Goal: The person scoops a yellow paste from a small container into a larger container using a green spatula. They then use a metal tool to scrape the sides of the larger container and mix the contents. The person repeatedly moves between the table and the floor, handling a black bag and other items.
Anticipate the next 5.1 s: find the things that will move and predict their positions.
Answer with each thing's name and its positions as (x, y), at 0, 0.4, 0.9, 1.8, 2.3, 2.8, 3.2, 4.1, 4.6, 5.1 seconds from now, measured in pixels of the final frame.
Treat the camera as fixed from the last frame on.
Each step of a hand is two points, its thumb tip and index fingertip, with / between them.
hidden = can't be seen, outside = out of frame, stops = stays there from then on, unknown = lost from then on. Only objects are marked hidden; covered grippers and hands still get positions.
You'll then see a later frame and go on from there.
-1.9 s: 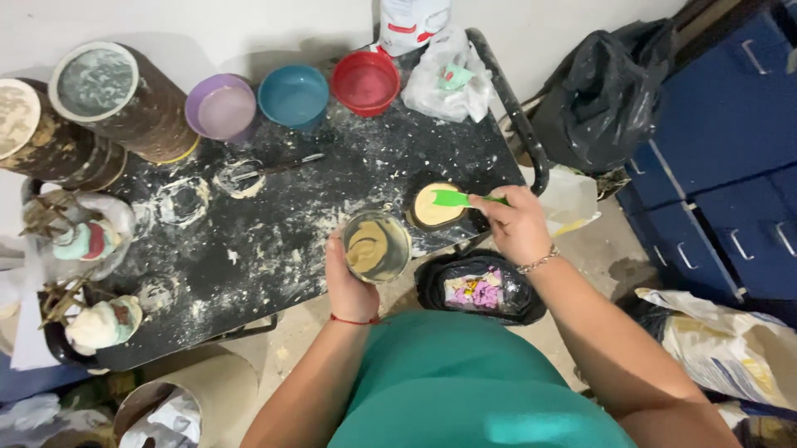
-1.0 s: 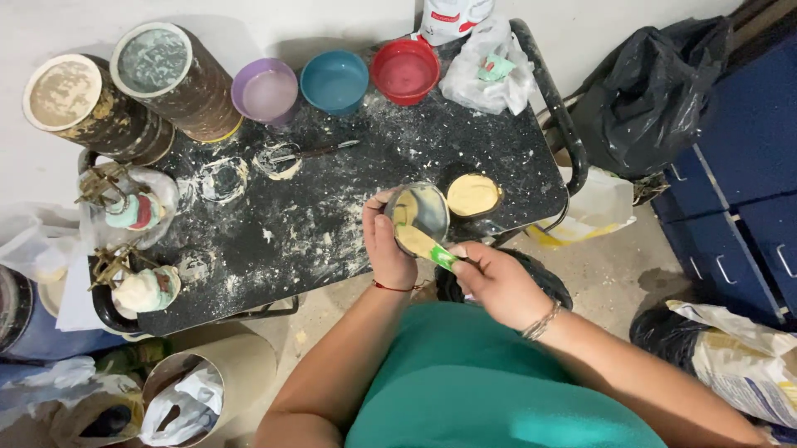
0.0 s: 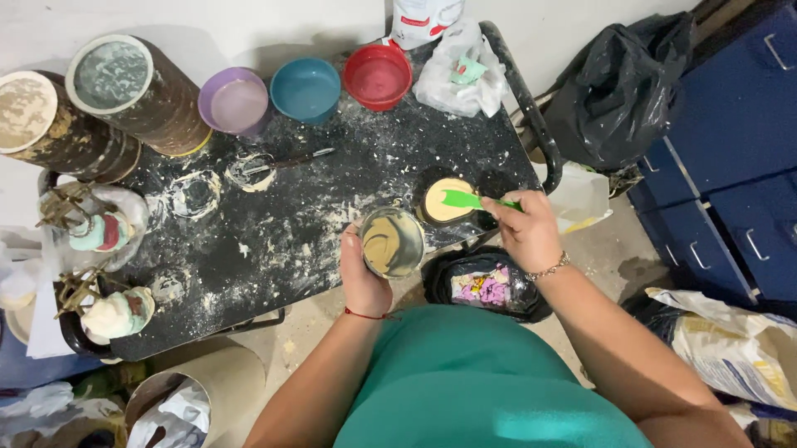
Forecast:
green spatula: (476, 202) (480, 201) (484, 205) (449, 252) (406, 270) (330, 285) (304, 256) (305, 232) (263, 292) (303, 253)
small metal mixing bowl: (390, 243) (392, 245) (395, 246) (375, 253) (338, 271) (279, 268) (266, 250) (239, 256) (243, 260) (256, 255)
left hand: (349, 237)/(367, 220) (346, 238)/(369, 223) (352, 238)/(371, 224) (330, 242)/(363, 233) (294, 260)/(320, 247) (223, 267)/(265, 245) (210, 234)/(254, 224) (198, 250)/(247, 222) (195, 254)/(249, 228) (201, 246)/(244, 227)
right hand: (500, 213)/(489, 210) (507, 214)/(501, 207) (511, 216)/(507, 210) (485, 255)/(462, 250) (422, 268)/(424, 272) (357, 274)/(345, 268) (325, 259)/(317, 254) (316, 252)/(308, 252) (281, 296)/(283, 304) (334, 249)/(310, 247)

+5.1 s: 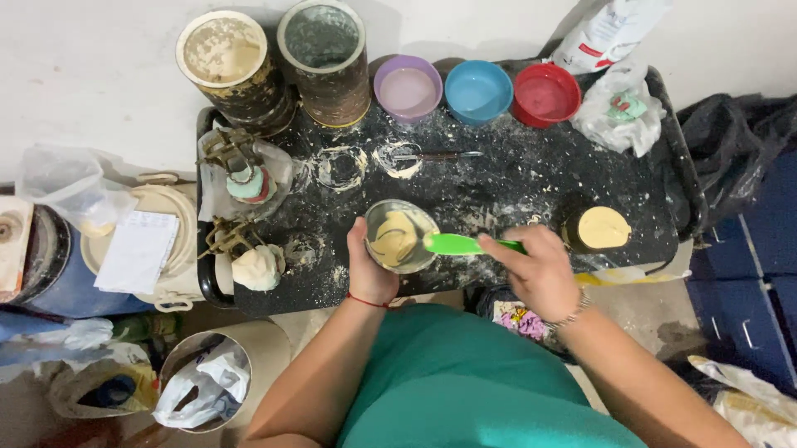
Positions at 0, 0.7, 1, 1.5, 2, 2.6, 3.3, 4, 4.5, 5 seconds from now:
green spatula: (474, 245) (469, 231) (480, 215) (434, 219) stops
small metal mixing bowl: (400, 236) (412, 232) (441, 230) (432, 221) stops
left hand: (358, 216)/(393, 207) (381, 220)/(396, 204) (424, 245)/(416, 220) (416, 271)/(414, 284) (602, 384)/(569, 396) outside/(633, 425) (710, 340)/(700, 339) unknown
right hand: (505, 248)/(484, 241) (484, 244)/(470, 257) (483, 233)/(476, 234) (502, 261)/(492, 245) outside outside outside outside outside outside

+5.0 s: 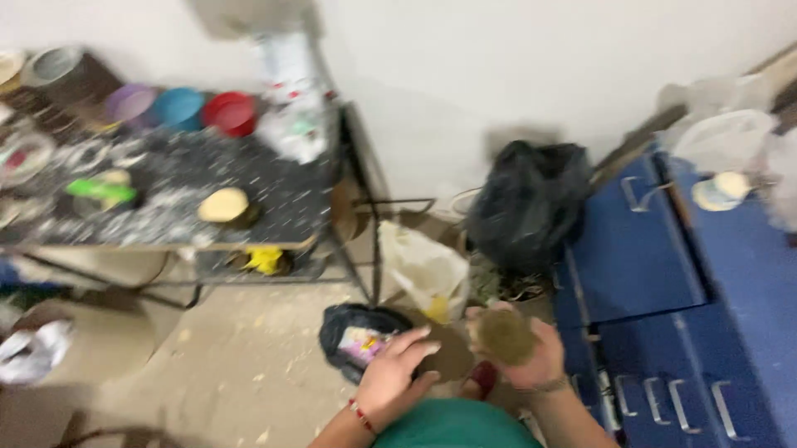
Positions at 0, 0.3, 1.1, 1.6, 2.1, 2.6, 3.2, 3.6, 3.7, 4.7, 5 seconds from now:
round brass lid: (507, 336) outside (90, 427) (169, 253) (173, 180) (181, 185) (209, 198) (225, 203) (225, 204) (241, 211) (241, 211)
left hand: (437, 376)/(438, 347) outside/(308, 429) (190, 418)/(175, 369) (211, 279)/(207, 241) (211, 225)/(223, 188) (212, 224)/(224, 189) (215, 203)/(218, 189) (228, 209)/(229, 194) (221, 207)/(221, 193) (95, 241)/(78, 222) (103, 228)/(93, 163)
right hand: (536, 321)/(498, 306) (350, 371)/(320, 382) (370, 375)/(348, 329) (373, 346)/(374, 322) (283, 287)/(291, 266) (256, 248)/(261, 235) (240, 207)/(263, 201) (247, 212)/(266, 203) (245, 212)/(265, 200) (198, 212)/(173, 212) (118, 223)/(106, 202)

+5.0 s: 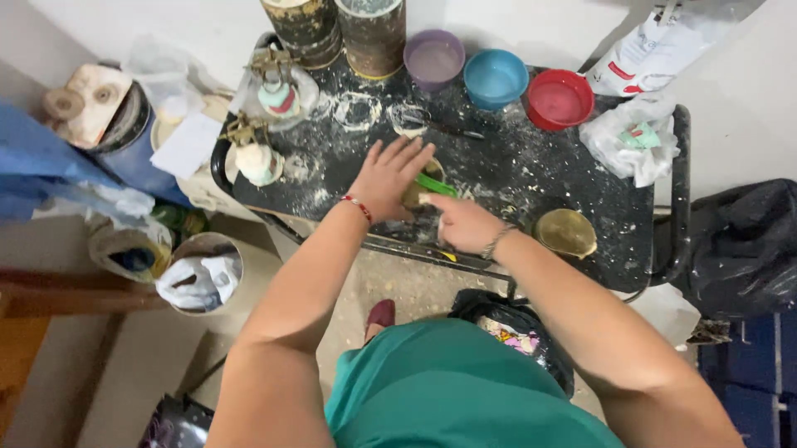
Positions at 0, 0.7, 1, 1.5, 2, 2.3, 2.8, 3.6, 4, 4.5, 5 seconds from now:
left hand: (407, 220)/(431, 148) (421, 214)/(424, 142) (428, 218)/(429, 142) (585, 229)/(550, 211) (562, 283)/(587, 247) (533, 287)/(556, 260) (412, 229)/(426, 202) (395, 205)/(406, 203) (425, 223)/(410, 208) (545, 229)/(524, 201) (547, 225)/(526, 200)
right hand: (448, 228)/(422, 194) (435, 242)/(423, 200) (464, 262)/(455, 221) (570, 375)/(576, 334) (601, 415)/(613, 375) (599, 401)/(608, 361) (582, 363)/(580, 332) (571, 347)/(563, 317) (575, 311)/(568, 286) (564, 226)/(571, 216) (560, 232)/(567, 220)

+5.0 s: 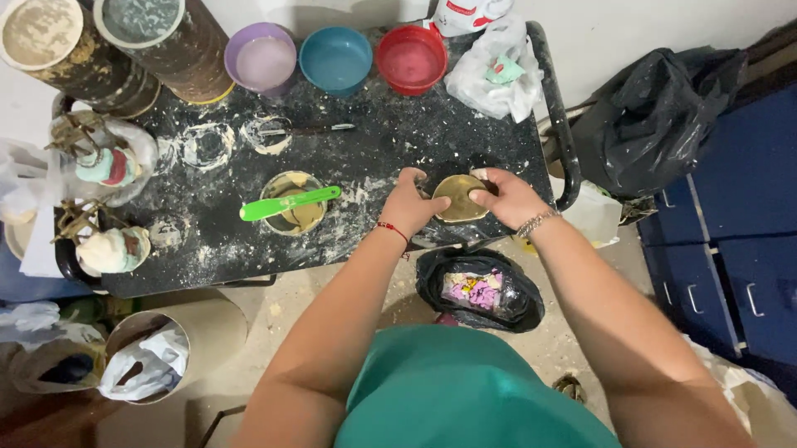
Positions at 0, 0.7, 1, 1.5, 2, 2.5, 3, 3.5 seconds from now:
left hand: (448, 201)/(423, 179) (320, 235)/(295, 211) (317, 253)/(285, 172) (326, 229)/(279, 166) (380, 233)/(341, 175) (499, 221)/(477, 183) (442, 261)/(450, 234) (300, 249)/(297, 221)
right hand: (467, 198)/(471, 181) (463, 217)/(446, 231) (345, 245)/(309, 226) (339, 248)/(307, 213) (420, 277)/(396, 232) (551, 327)/(547, 288) (598, 335)/(593, 295) (597, 324)/(586, 290)

